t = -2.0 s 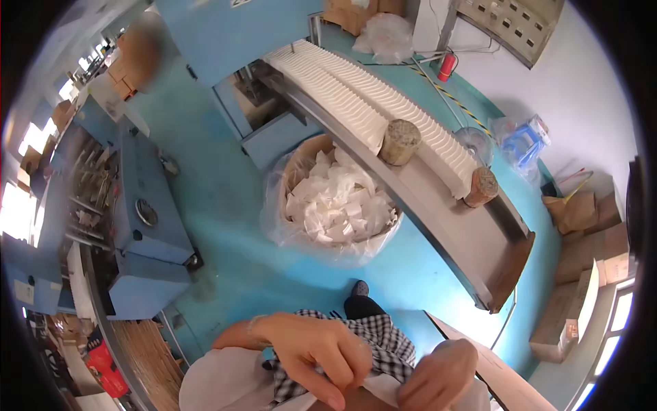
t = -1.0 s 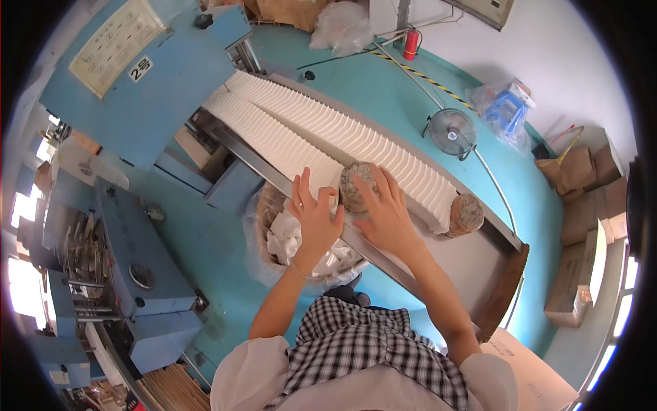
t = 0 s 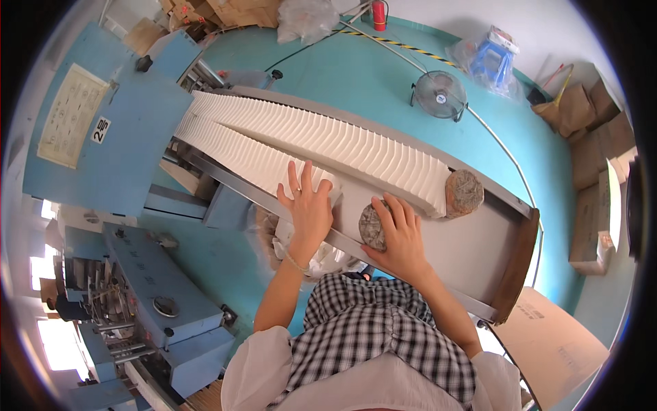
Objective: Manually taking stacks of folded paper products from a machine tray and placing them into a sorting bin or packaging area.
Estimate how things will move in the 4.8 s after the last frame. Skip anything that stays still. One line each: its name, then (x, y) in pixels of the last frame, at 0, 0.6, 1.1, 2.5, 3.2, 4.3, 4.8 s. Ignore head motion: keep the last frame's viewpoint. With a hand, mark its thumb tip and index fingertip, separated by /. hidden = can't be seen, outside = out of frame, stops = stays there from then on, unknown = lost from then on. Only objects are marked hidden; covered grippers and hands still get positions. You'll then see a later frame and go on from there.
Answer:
grey cylindrical stone weight: (377, 226) (368, 223) (340, 205) stops
long row of folded white napkins: (354, 151) (354, 151) (354, 151) (359, 154) (391, 172) (388, 169) (436, 166)
shorter row of folded white napkins: (259, 161) (260, 166) (259, 161) (251, 150) stops
left hand: (323, 201)/(330, 187) (332, 185)/(335, 175) (335, 176)/(335, 159) (270, 120)/(261, 121) (318, 123)/(292, 125) (340, 170)/(339, 118) (355, 153)/(352, 107)
right hand: (369, 249)/(377, 200) (365, 249)/(372, 200) (347, 223)/(358, 180) (438, 184)/(448, 191) (467, 197)/(478, 201) (435, 220)/(470, 181) (451, 211)/(482, 183)

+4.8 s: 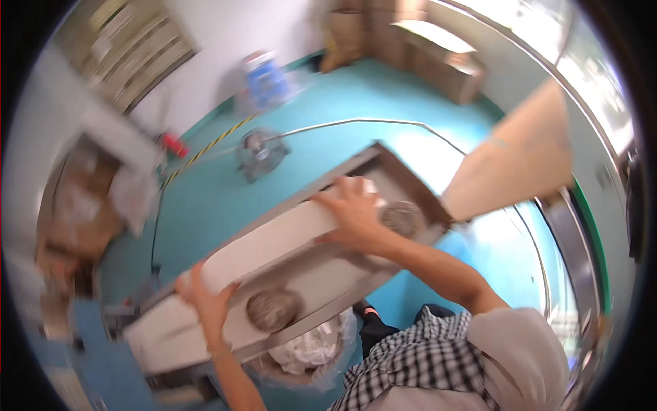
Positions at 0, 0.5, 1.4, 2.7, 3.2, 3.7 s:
long row of folded white napkins: (277, 236) (550, 143) (545, 246) (554, 227) (558, 224) (555, 221)
left hand: (237, 286)/(202, 264) (416, 113)/(403, 29) (536, 211)/(531, 187) (568, 274)/(571, 265) (570, 270)/(573, 262) (567, 267)/(573, 259)
right hand: (325, 239)/(317, 198) (571, 200)/(603, 170) (560, 281)/(567, 284) (569, 281)/(566, 283) (569, 273)/(564, 276) (569, 264)/(564, 269)

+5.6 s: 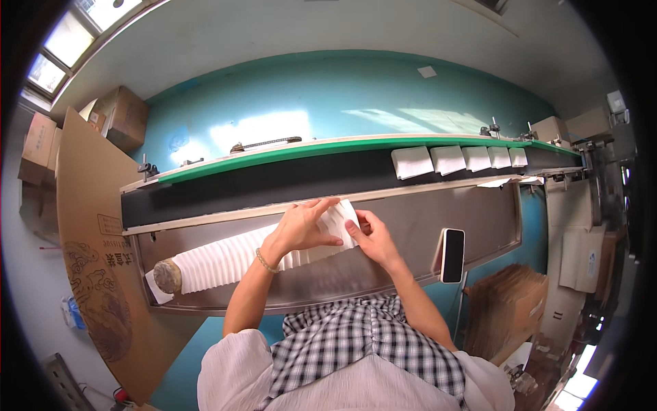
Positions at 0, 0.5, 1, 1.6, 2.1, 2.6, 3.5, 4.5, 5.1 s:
long row of folded white napkins: (257, 253) (258, 252) (253, 252) (250, 251) (246, 254) (245, 253) (235, 259) stops
small white napkin bundle: (347, 221) (450, 162) (450, 162) (450, 162) (450, 162) (450, 162) (450, 162) hidden hidden
small white napkin bundle: hidden hidden (356, 197) (414, 165) (414, 165) (414, 165) (414, 165) hidden hidden
small white napkin bundle: hidden hidden hidden (361, 186) (393, 163) (393, 163) (393, 163) hidden hidden
small white napkin bundle: hidden hidden hidden hidden (332, 229) (387, 163) (387, 163) hidden hidden
small white napkin bundle: hidden hidden hidden hidden hidden hidden (280, 230) (294, 174) (294, 174)
small white napkin bundle: hidden hidden hidden hidden hidden hidden hidden (274, 233) (342, 170)
left hand: (339, 242)/(338, 198) (341, 240)/(331, 206) (333, 244)/(325, 209) (326, 246)/(318, 210) (319, 247)/(310, 214) (311, 252)/(305, 210) (301, 257)/(293, 213) (296, 251)/(289, 215) (287, 250)/(284, 215)
right hand: (349, 219)/(349, 215) (371, 193)/(366, 196) (364, 202)/(360, 204) (359, 197)/(355, 196) (337, 223)/(337, 220) (315, 227)/(318, 223) (300, 232)/(306, 224) (304, 221)/(311, 215) (314, 206)/(315, 207)

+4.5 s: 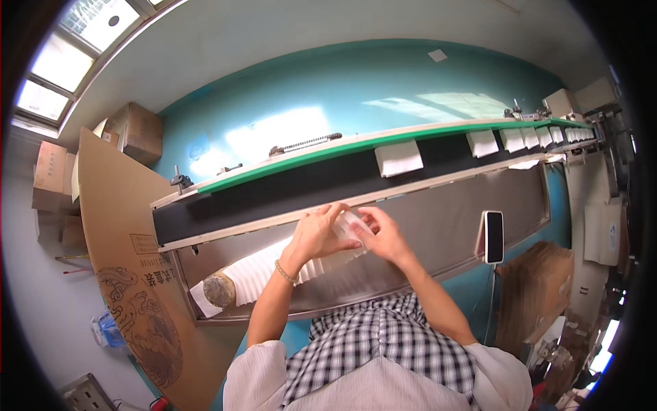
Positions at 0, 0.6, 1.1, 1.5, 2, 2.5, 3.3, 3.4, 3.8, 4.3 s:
small white napkin bundle: (354, 228) (415, 159) (415, 159) (415, 159) (415, 159) (415, 159) hidden hidden hidden hidden
small white napkin bundle: hidden hidden (361, 186) (359, 171) (359, 171) (359, 171) (359, 171) (359, 171) (359, 171) hidden
small white napkin bundle: hidden hidden hidden (329, 241) (331, 229) (411, 163) stops
small white napkin bundle: hidden hidden hidden hidden hidden hidden (336, 230) (344, 200) (368, 163) (368, 163)
left hand: (357, 246)/(345, 210) (349, 246)/(341, 211) (343, 250)/(334, 217) (337, 253)/(331, 211) (337, 251)/(328, 219) (334, 253)/(327, 210) (326, 255)/(314, 221) (328, 254)/(316, 221) (321, 259)/(310, 218) (319, 259)/(305, 220)
right hand: (360, 215)/(364, 208) (368, 199)/(367, 201) (367, 194)/(365, 194) (349, 222)/(348, 219) (355, 216)/(356, 210) (338, 224)/(342, 223) (340, 233)/(342, 230) (346, 208)/(345, 208) (318, 231)/(322, 224) (319, 221)/(323, 217)

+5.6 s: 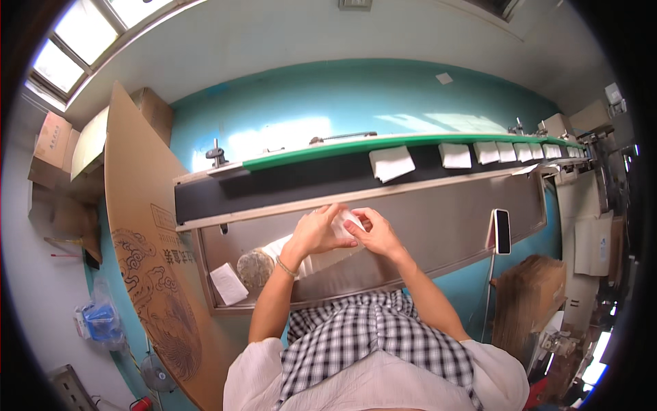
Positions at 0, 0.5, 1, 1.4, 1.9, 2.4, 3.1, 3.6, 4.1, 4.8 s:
long row of folded white napkins: (310, 247) (315, 248) (311, 249) (310, 246) (311, 250) (306, 250) (300, 250) (290, 249) (288, 244) (282, 239)
small white napkin bundle: (351, 223) (413, 165) (413, 165) (413, 165) (413, 165) (413, 165) (413, 165) hidden hidden hidden
small white napkin bundle: hidden hidden (355, 209) (386, 163) (386, 163) (386, 163) (386, 163) hidden hidden hidden
small white napkin bundle: hidden hidden hidden hidden hidden (333, 206) (373, 165) (373, 165) (373, 165) hidden
small white napkin bundle: hidden hidden hidden hidden hidden hidden (328, 191) (322, 173) stops
left hand: (354, 244)/(345, 206) (347, 246)/(336, 212) (343, 253)/(334, 217) (337, 254)/(329, 213) (333, 253)/(322, 217) (326, 253)/(316, 221) (315, 253)/(305, 224) (302, 256)/(293, 219) (299, 251)/(292, 222) (293, 252)/(281, 231)
right hand: (353, 215)/(356, 209) (363, 194)/(361, 195) (362, 206)/(361, 205) (338, 228)/(338, 223) (336, 211)/(336, 212) (343, 209)/(340, 207) (338, 200)/(334, 199) (308, 232)/(307, 232) (308, 233)/(307, 233) (294, 234)/(298, 226)

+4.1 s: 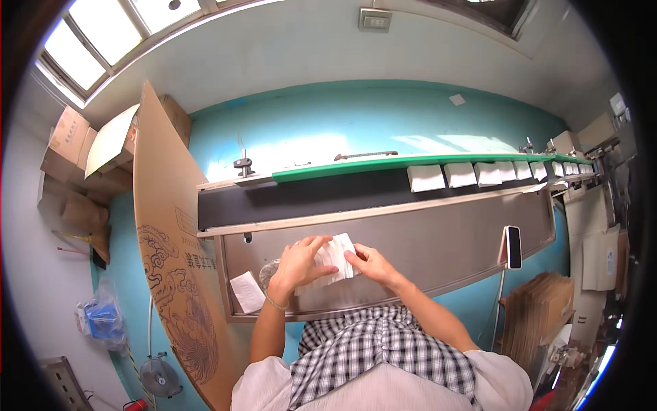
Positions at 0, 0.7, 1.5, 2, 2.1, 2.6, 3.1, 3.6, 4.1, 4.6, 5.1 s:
long row of folded white napkins: (323, 262) (316, 256) (325, 259) (339, 242) (340, 242) (327, 240) (324, 243) (326, 243) (326, 240) (326, 242) (331, 238)
small white napkin bundle: hidden hidden (329, 240) (399, 184) stops
small white napkin bundle: hidden hidden hidden hidden (356, 223) (363, 198) (388, 184) stops
small white napkin bundle: hidden hidden hidden hidden hidden hidden (338, 240) (376, 185) stops
small white napkin bundle: hidden hidden hidden hidden hidden hidden hidden (340, 238) (358, 188) stops
left hand: (336, 270)/(329, 238) (329, 270)/(318, 248) (338, 276)/(303, 260) (352, 254)/(325, 226) (352, 249)/(321, 225) (342, 251)/(303, 228) (339, 253)/(302, 234) (333, 248)/(309, 233) (331, 245)/(316, 231) (336, 248)/(312, 232) (341, 257)/(327, 236)
right hand: (346, 251)/(342, 251) (329, 251)/(332, 243) (341, 248)/(343, 241) (364, 224)/(365, 222) (352, 233)/(357, 227) (373, 209)/(368, 213) (341, 240)/(337, 240) (339, 231)/(338, 227) (343, 222)/(342, 220) (336, 237)/(333, 243) (334, 236)/(336, 238)

